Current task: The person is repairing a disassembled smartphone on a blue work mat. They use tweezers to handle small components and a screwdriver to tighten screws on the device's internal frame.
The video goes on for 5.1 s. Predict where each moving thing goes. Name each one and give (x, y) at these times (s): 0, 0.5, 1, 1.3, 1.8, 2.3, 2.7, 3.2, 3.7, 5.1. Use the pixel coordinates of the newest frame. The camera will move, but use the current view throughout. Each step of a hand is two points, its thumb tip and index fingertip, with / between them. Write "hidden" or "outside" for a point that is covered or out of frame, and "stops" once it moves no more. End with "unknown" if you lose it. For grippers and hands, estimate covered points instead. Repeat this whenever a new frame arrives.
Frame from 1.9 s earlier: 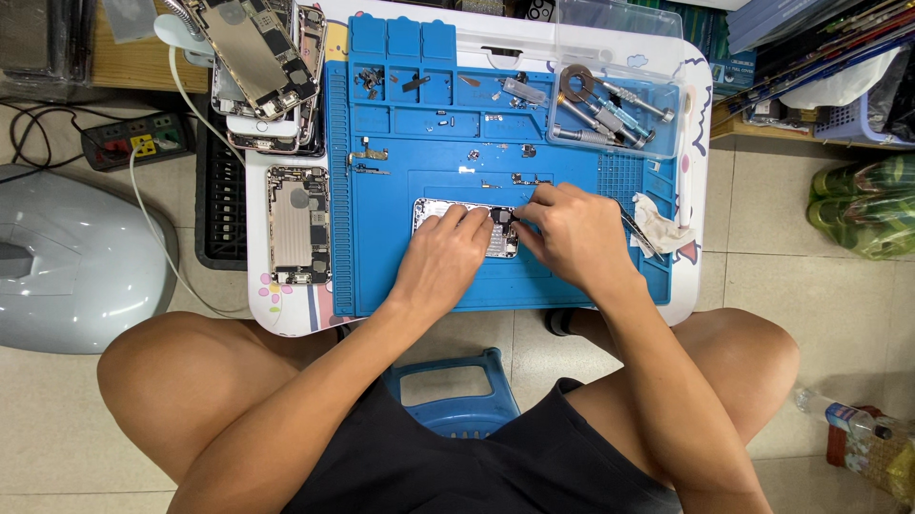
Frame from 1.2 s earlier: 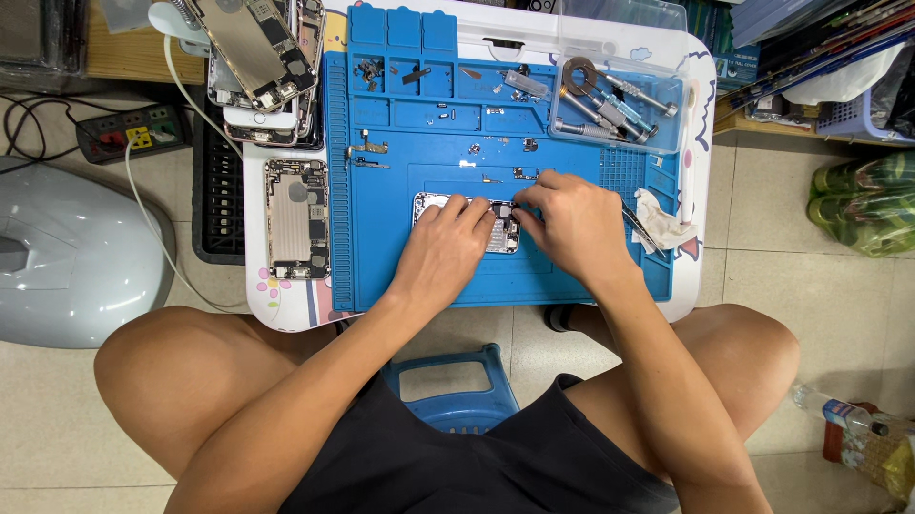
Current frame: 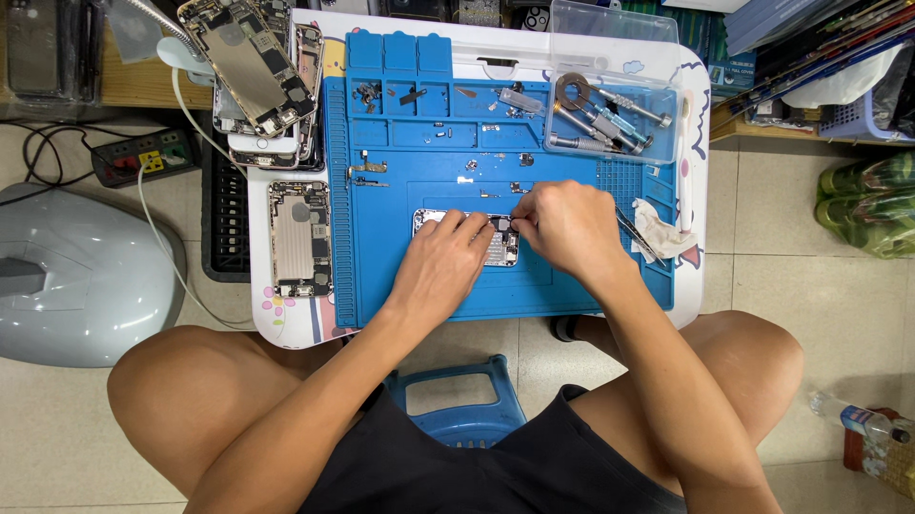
blue precision screwdriver: (620, 126) (620, 126) (620, 126) (620, 126) (620, 126) (620, 126) (620, 126) (620, 126) (620, 126) (654, 127)
left hand: (482, 250)/(489, 233) (477, 249)/(488, 233) (485, 251)/(491, 232) (488, 255)/(497, 237) (480, 246)/(499, 232) (487, 246)/(505, 232) (485, 245)/(505, 229) (499, 227)/(502, 228) stops
right hand: (530, 223)/(527, 220) (521, 224)/(522, 221) (520, 220)/(524, 221) (521, 220)/(525, 222) (526, 222)/(526, 222) (528, 222)/(525, 222) (615, 212)/(615, 206) (624, 236)/(626, 226) (655, 165)/(646, 160) (650, 136)/(667, 117)

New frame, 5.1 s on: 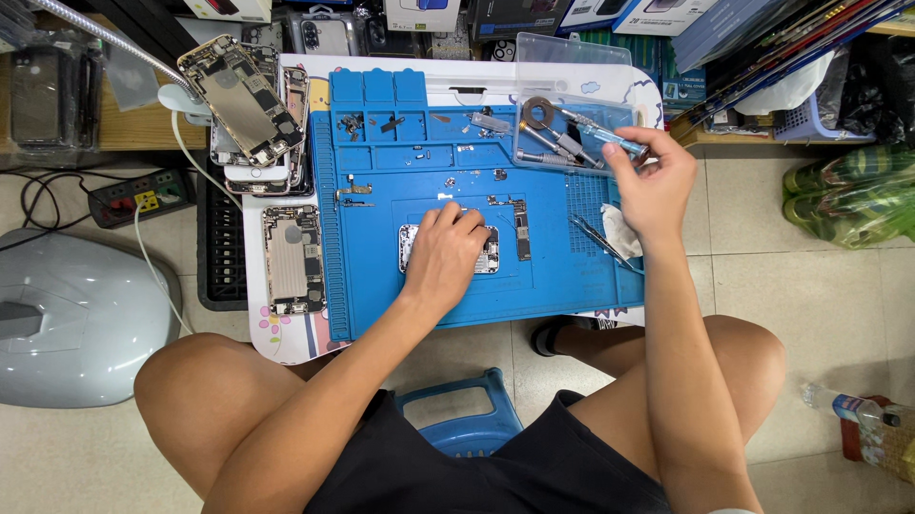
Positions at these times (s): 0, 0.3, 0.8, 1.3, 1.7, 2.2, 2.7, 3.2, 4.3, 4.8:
blue precision screwdriver: (608, 137) (665, 200) (536, 286) (523, 285) (514, 287) (520, 276) (527, 263) (535, 261) (547, 266) (561, 256)
left hand: (482, 236)/(483, 239) (482, 236)/(480, 240) (481, 235)/(478, 240) (477, 239)/(482, 241) (478, 240)/(480, 241) (478, 231)/(475, 243) (477, 239)/(474, 258) (485, 244)/(494, 237) (516, 255)/(518, 247) (513, 256)/(515, 249)
right hand: (605, 145)/(617, 128) (680, 186)/(660, 190) (530, 288)/(525, 276) (519, 286)/(515, 275) (518, 288)/(515, 278) (517, 284)/(519, 268) (525, 273)/(524, 257) (528, 269)/(528, 254) (521, 258)/(521, 256) (518, 251)/(527, 248)

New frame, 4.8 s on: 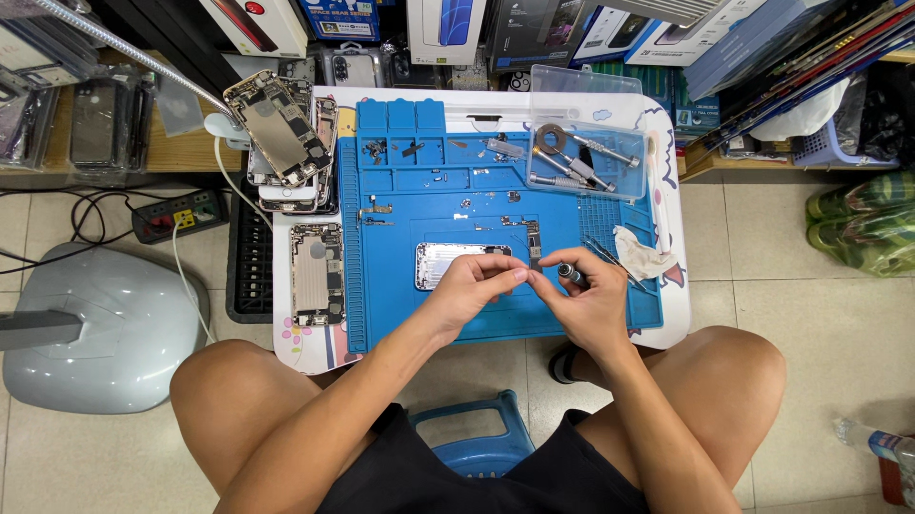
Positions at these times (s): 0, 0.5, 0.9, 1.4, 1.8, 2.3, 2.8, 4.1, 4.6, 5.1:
blue precision screwdriver: (570, 274) (599, 269) (603, 262) (601, 274) (599, 272) (596, 270) (599, 268) (566, 255) (546, 261) (538, 263)
left hand: (524, 273)/(527, 267) (523, 262)/(532, 261) (520, 258)/(531, 260) (526, 261)/(539, 263) (529, 262)/(542, 263) (529, 261)/(542, 261) (530, 266)/(538, 260) (488, 263)/(494, 263) (494, 252)/(492, 261) (498, 250)/(491, 261)
right hand: (529, 268)/(537, 266) (616, 244)/(572, 237) (577, 256)/(577, 251) (566, 263)/(571, 265) (566, 263)/(572, 265) (565, 261)/(571, 264) (568, 259)/(574, 263) (540, 244)/(537, 250) (520, 256)/(521, 261) (516, 259)/(517, 265)

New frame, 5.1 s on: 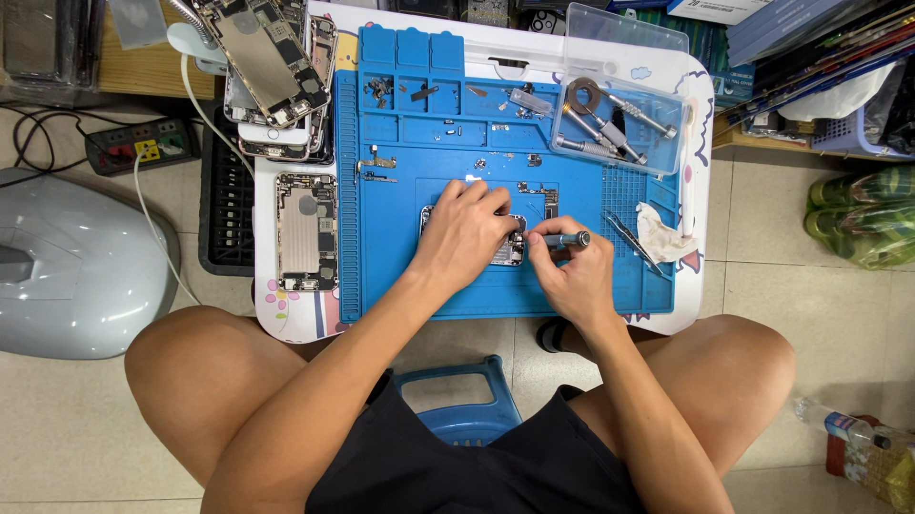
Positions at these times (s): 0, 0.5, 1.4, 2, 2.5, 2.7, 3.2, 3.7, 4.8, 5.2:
blue precision screwdriver: (559, 240) (558, 238) (549, 241) (542, 244) (524, 233) (520, 230) (525, 230) hidden hidden hidden
left hand: (513, 221)/(504, 232) (507, 222)/(505, 230) (507, 222)/(503, 233) (508, 222)/(506, 231) (501, 219)/(499, 231) (494, 218)/(499, 229) (497, 214)/(499, 224) (491, 222)/(499, 226) stops
right hand: (534, 233)/(534, 239) (533, 232)/(533, 238) (525, 234)/(527, 238) (520, 236)/(540, 228) (527, 244)/(524, 231) (530, 235)/(521, 221) (534, 237)/(530, 222) (531, 225)/(533, 228) (528, 227)/(528, 232) (530, 228)/(536, 235)

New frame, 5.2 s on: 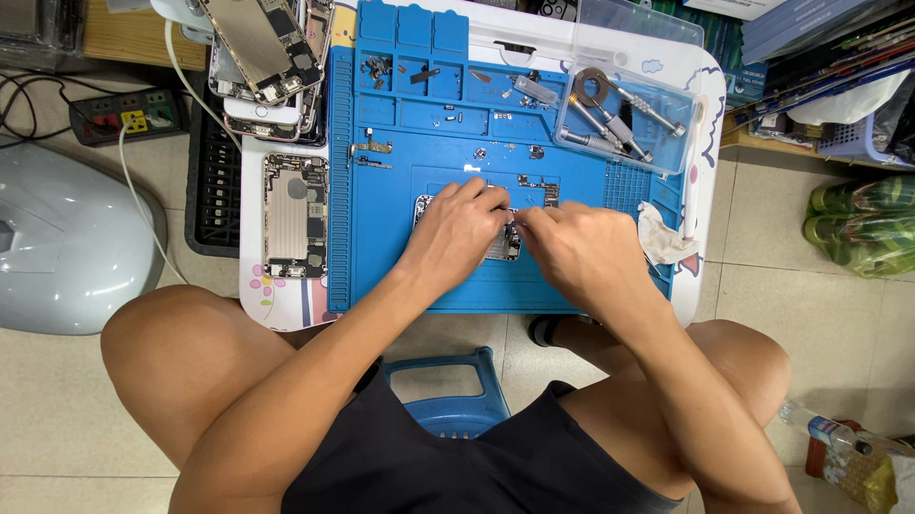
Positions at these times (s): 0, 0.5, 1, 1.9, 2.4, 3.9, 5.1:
left hand: (494, 220)/(498, 224) (490, 215)/(492, 227) (491, 214)/(493, 226) (491, 215)/(496, 226) (492, 215)/(495, 226) (496, 228)/(515, 217) (536, 248)/(553, 237)
right hand: (532, 223)/(538, 230) (529, 222)/(529, 217) (527, 235)/(532, 231) (527, 225)/(531, 226) (526, 232)/(535, 233) (588, 250)/(589, 249) (614, 255)/(596, 250)

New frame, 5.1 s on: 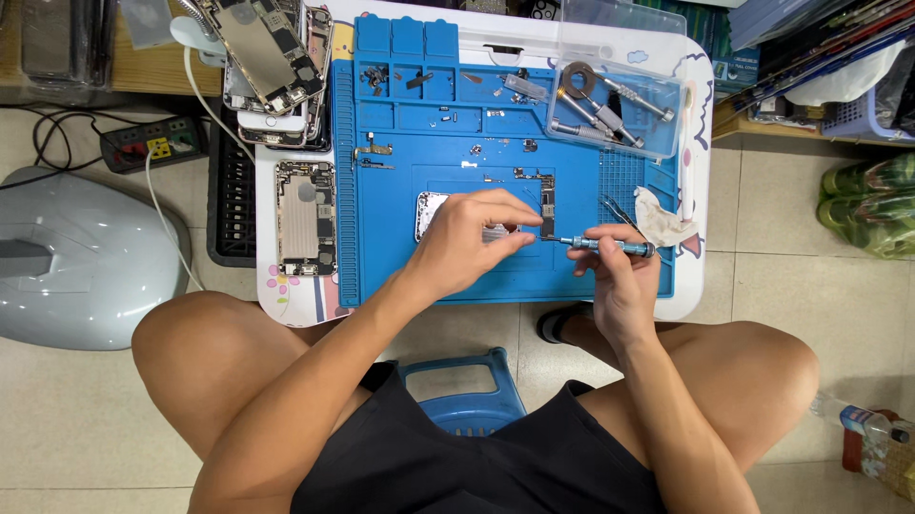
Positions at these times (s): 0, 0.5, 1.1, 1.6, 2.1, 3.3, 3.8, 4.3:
blue precision screwdriver: (603, 246) (596, 234) (618, 233) (603, 234) (600, 234) (563, 193) (537, 204) (529, 205)
left hand: (527, 232)/(542, 220) (533, 230)/(542, 219) (535, 232)/(544, 228) (535, 233)/(541, 235) (535, 231)/(543, 234) (488, 223)/(485, 218) stops
right hand: (605, 237)/(589, 234) (599, 227)/(582, 224) (608, 223)/(605, 227) (591, 224)/(581, 229) (589, 224)/(578, 227) (533, 188)/(534, 198) (514, 198)/(516, 207) (509, 199)/(512, 208)

